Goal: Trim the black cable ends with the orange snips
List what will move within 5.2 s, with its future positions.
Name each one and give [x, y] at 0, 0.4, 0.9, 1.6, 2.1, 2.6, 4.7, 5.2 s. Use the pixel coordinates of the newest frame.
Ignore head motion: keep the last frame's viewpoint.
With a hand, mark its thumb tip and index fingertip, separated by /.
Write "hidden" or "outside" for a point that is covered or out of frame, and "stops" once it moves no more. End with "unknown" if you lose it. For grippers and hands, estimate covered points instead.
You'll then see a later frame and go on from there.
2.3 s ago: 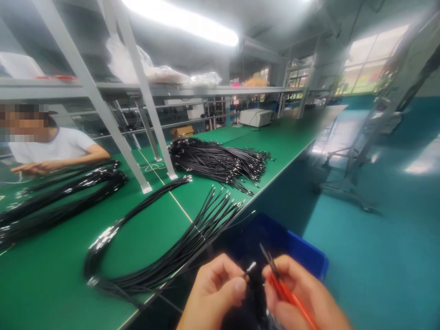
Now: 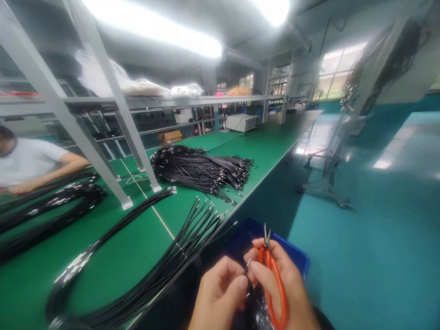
orange snips: [267, 257] [270, 259] [252, 263] [250, 267] [246, 262] [246, 258] hidden hidden
black cable: [246, 273] [246, 277] [229, 275] [226, 278] [217, 270] [217, 271] [217, 266] [222, 270]
left hand: [279, 274]/[273, 287] [276, 275]/[273, 289] [263, 272]/[263, 275] [257, 266]/[257, 275] [246, 261]/[248, 263] [252, 269]/[250, 280] [251, 268]/[250, 272] [248, 273]/[251, 277]
right hand: [278, 257]/[285, 246] [273, 258]/[282, 248] [261, 259]/[269, 254] [259, 268]/[265, 265] [258, 263]/[263, 253] [252, 259]/[260, 248] unknown

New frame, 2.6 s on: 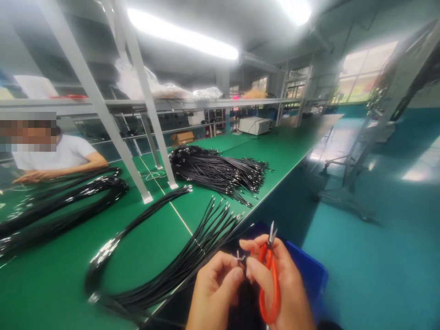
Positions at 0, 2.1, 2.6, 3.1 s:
left hand: [276, 265]/[272, 277] [273, 265]/[271, 269] [268, 271]/[272, 274] [275, 270]/[280, 278]

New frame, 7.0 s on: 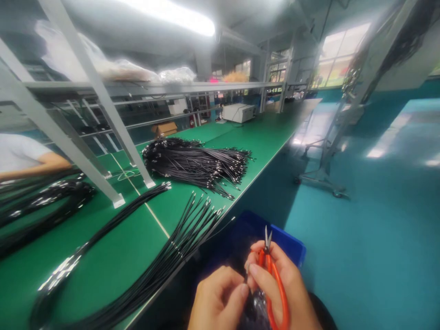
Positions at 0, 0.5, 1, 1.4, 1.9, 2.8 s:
orange snips: [267, 258] [258, 264] [255, 264] [253, 262] [252, 260] [242, 255]
black cable: [247, 280] [239, 272] [234, 275] [231, 273] [227, 275] [220, 272]
left hand: [273, 284]/[277, 299] [268, 268]/[268, 279] [263, 268]/[261, 273] [260, 265]/[258, 274] [252, 261]/[252, 272] [253, 270]/[254, 282]
right hand: [274, 260]/[282, 252] [270, 266]/[274, 255] [270, 266]/[270, 256] [268, 262]/[270, 253] [265, 264]/[266, 253] [257, 254]/[261, 248]

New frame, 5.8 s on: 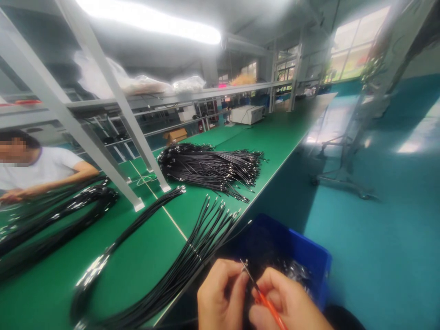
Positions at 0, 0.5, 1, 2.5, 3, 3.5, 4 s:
orange snips: hidden [280, 271] [272, 266] [273, 303] [270, 301] [272, 292] [275, 284]
black cable: [245, 269] [252, 271] [256, 280] [250, 282] [249, 278] [241, 275] [244, 281]
left hand: [271, 272]/[279, 279] [277, 272]/[284, 281] [278, 276]/[286, 289] [277, 280]/[275, 293] [277, 279]/[273, 292] [272, 275]/[268, 284] [276, 277]/[270, 289]

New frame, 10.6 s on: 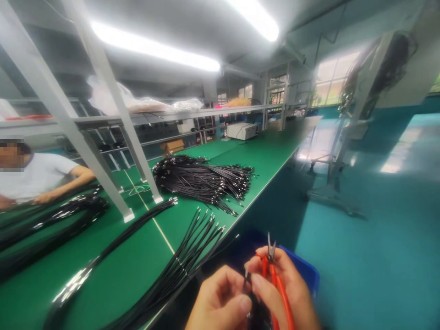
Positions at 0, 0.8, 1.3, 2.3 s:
orange snips: [271, 266] [264, 272] [260, 280] [253, 274]
black cable: [247, 284] [240, 284] [235, 295] [223, 288]
left hand: [281, 299]/[276, 297] [276, 290]/[274, 290] [263, 281]/[264, 292] [246, 285]/[256, 282]
right hand: [280, 271]/[290, 257] [275, 273]/[281, 265] [270, 282]/[276, 278] [267, 277]/[270, 267]

